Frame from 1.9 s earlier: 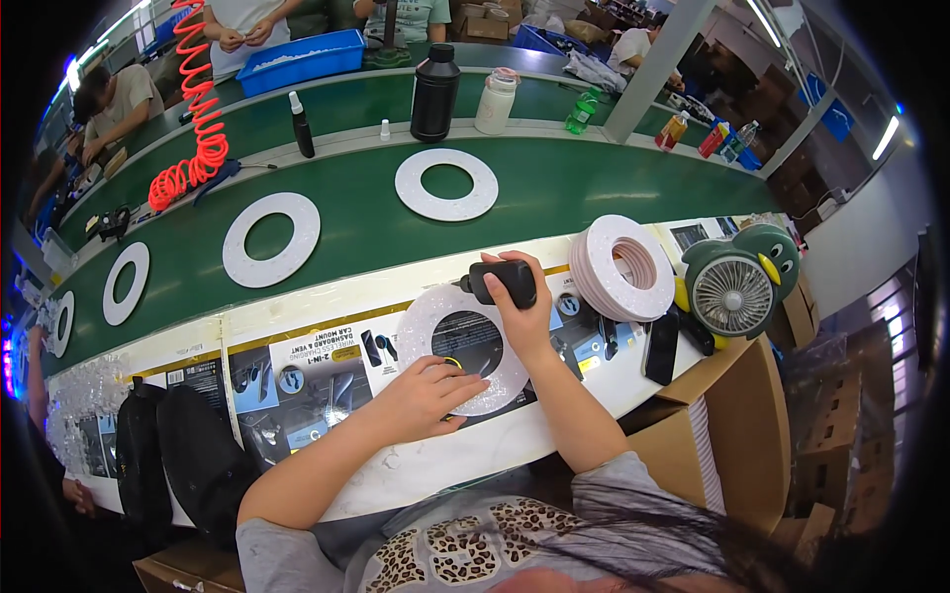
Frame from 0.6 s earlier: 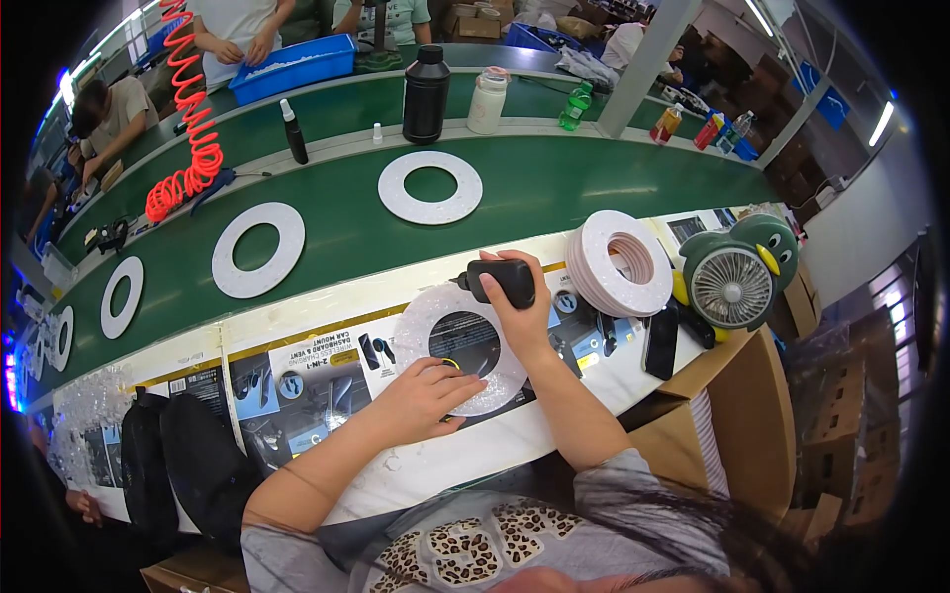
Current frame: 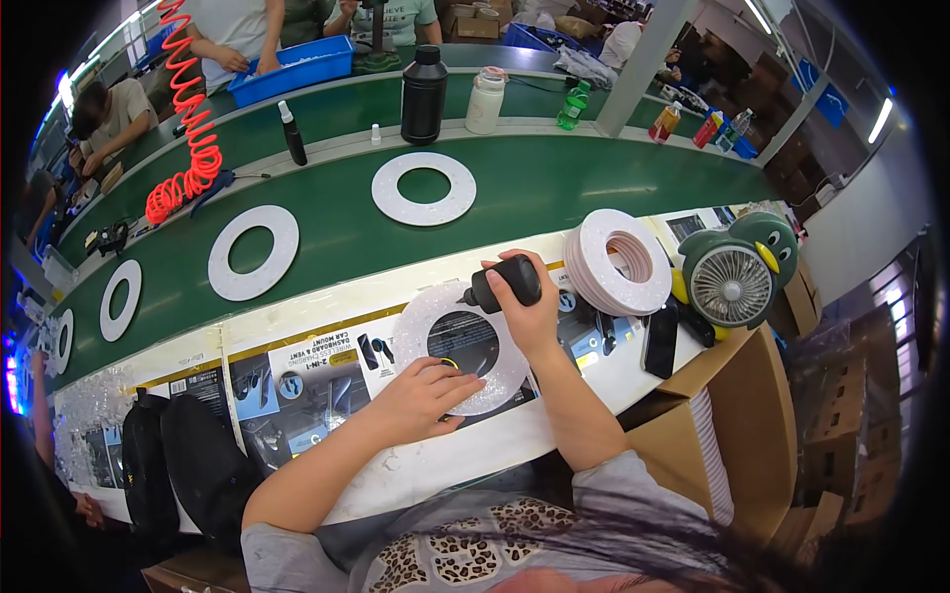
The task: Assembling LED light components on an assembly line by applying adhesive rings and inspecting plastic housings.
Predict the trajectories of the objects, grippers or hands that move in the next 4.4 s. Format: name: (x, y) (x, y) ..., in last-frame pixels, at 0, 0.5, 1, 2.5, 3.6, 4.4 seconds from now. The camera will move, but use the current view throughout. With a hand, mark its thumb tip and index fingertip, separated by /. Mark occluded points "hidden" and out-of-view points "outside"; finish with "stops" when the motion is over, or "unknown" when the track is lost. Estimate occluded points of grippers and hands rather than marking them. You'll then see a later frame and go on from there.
black glue squeeze bottle: (505, 283) (503, 285) (504, 284) (477, 302) hidden hidden
right hand: (492, 276)/(502, 258) (490, 275)/(500, 258) (491, 274)/(501, 258) (468, 296)/(471, 279) unknown

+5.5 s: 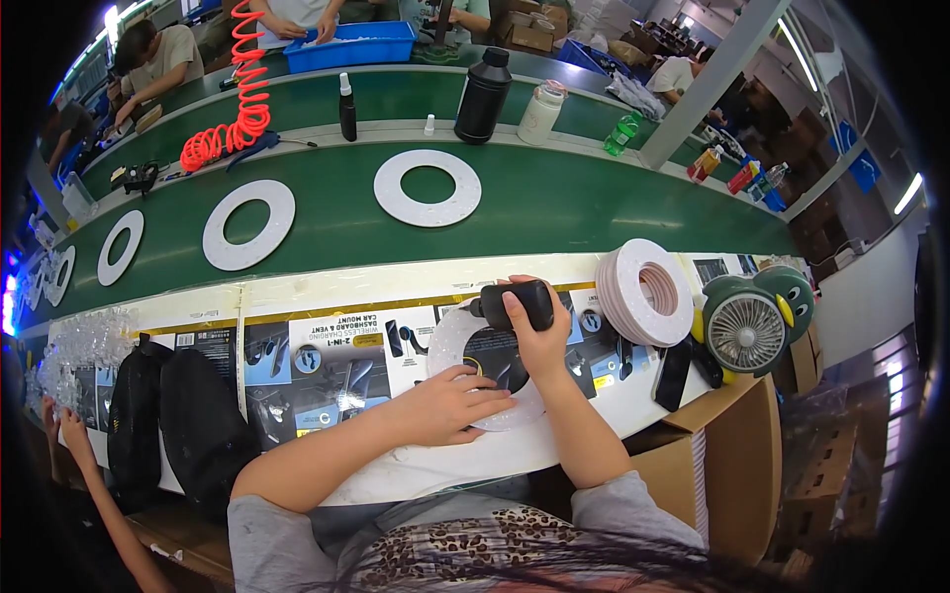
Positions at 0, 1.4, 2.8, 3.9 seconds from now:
flat white ring: (491, 360) (493, 334) hidden (491, 335)
left hand: (480, 433)/(514, 401) (471, 397)/(499, 380) unknown

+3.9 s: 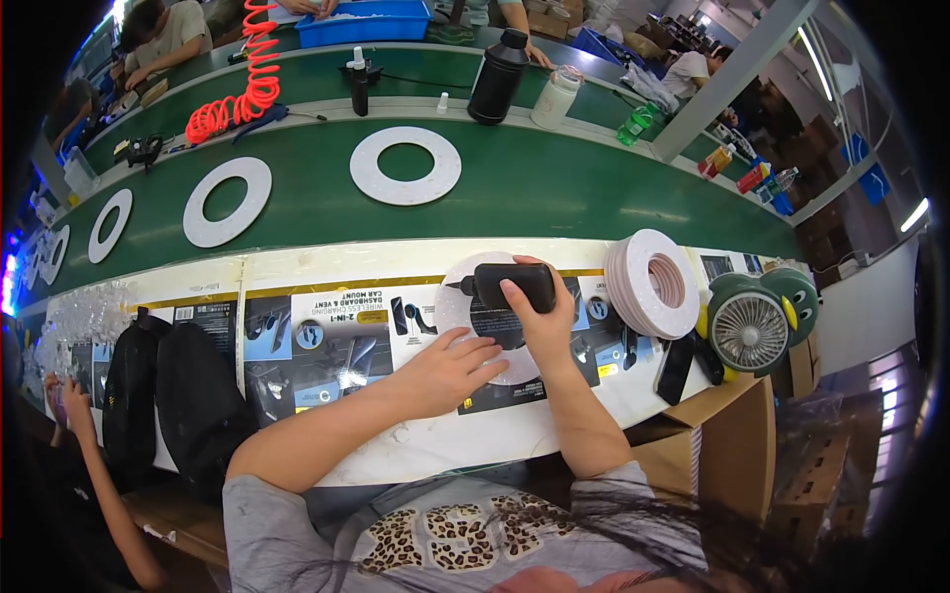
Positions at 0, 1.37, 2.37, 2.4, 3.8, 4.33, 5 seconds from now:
black glue squeeze bottle: (511, 286) (511, 292) (504, 298) (504, 298) (524, 295) stops
flat white ring: (497, 317) (498, 316) (498, 316) (498, 316) (496, 299) stops
right hand: (506, 284)/(516, 263) (506, 289)/(513, 271) (505, 289)/(515, 284) (505, 289)/(515, 285) (531, 278)/(534, 283) stops

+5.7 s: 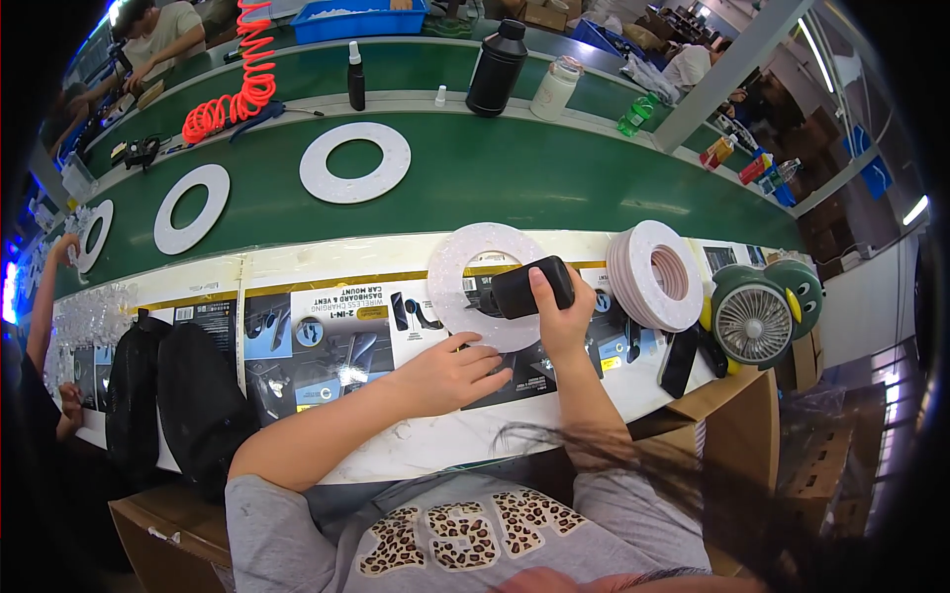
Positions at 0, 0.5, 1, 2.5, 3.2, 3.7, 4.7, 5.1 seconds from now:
black glue squeeze bottle: (530, 288) (528, 288) (537, 285) (513, 293) (509, 296) (506, 295) (578, 236) (565, 259)
flat white ring: (491, 285) (490, 285) (492, 285) (491, 286) (492, 284) (490, 285) (483, 279) (454, 246)
left hand: (477, 387)/(505, 371) (477, 387)/(504, 372) (479, 389)/(504, 372) (479, 387)/(503, 374) (479, 386)/(504, 373) (478, 387)/(502, 374) (480, 354)/(505, 321) (454, 312)/(482, 284)
right hand: (533, 270)/(537, 278) (532, 269)/(536, 278) (545, 270)/(546, 273) (517, 281)/(523, 281) (514, 280)/(518, 283) (512, 279)/(515, 279) (578, 254)/(576, 226) (577, 272)/(568, 241)

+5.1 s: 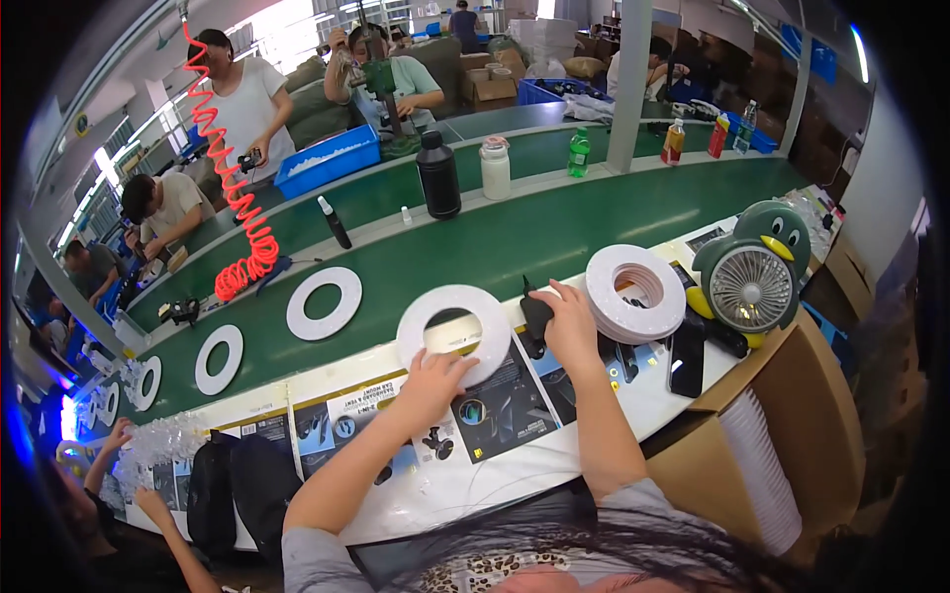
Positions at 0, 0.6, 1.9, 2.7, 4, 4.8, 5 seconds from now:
flat white ring: (453, 335) (390, 277) stops
white water bottle with pink flip lid: (496, 168) (496, 168) (461, 211) (401, 410) (426, 492) (430, 516) (426, 496)
left hand: (459, 388)/(473, 359) (454, 365)/(456, 335) (439, 355)/(427, 333) (415, 416)/(385, 364) (339, 392)/(358, 382) (337, 395)/(359, 385) (338, 404)/(369, 395)
right hand: (553, 321)/(534, 298) (472, 282)/(485, 247) (448, 225)/(472, 204) (408, 436)/(401, 383) (438, 517)/(406, 457) (442, 528)/(403, 468) (447, 528)/(405, 462)

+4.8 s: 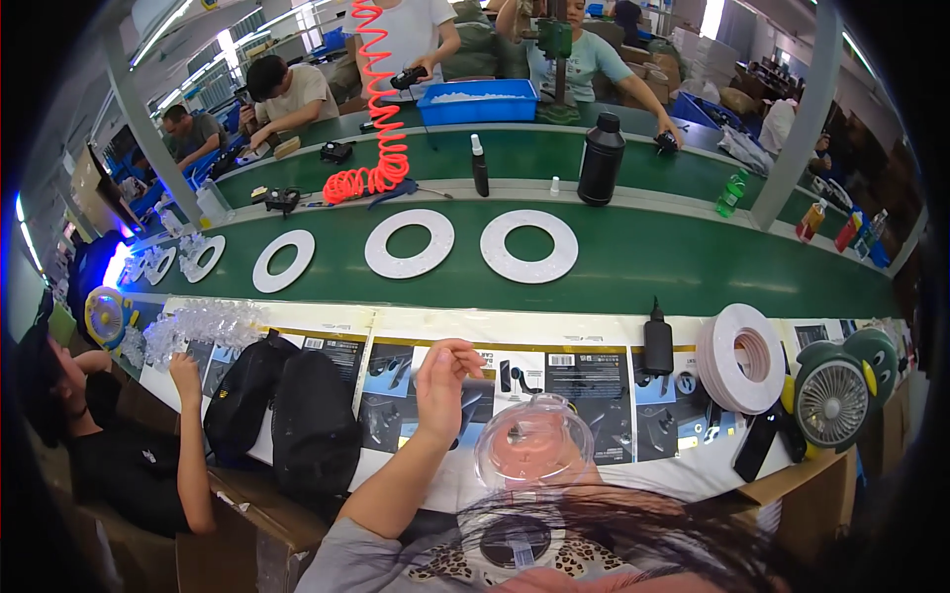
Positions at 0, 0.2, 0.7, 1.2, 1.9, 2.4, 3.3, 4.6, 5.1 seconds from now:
white water bottle with pink flip lid: (514, 522) (510, 497) (486, 425) hidden hidden (484, 410) (485, 404) (643, 179) (641, 169)
left hand: (439, 349)/(466, 347) (442, 361)/(477, 363) (423, 425)/(482, 399) (558, 409)/(562, 361) (547, 407)/(564, 350) (539, 367)/(541, 357) (378, 306)/(409, 288) (481, 372)/(488, 359) (493, 362)/(491, 320)
right hand: (504, 529)/(504, 463) (503, 527)/(501, 453) (483, 466)/(491, 399) (478, 434)/(493, 385) (480, 439)/(494, 385) (472, 439)/(486, 383) (478, 442)/(493, 375) (634, 181)/(667, 176) (686, 211)/(641, 179)

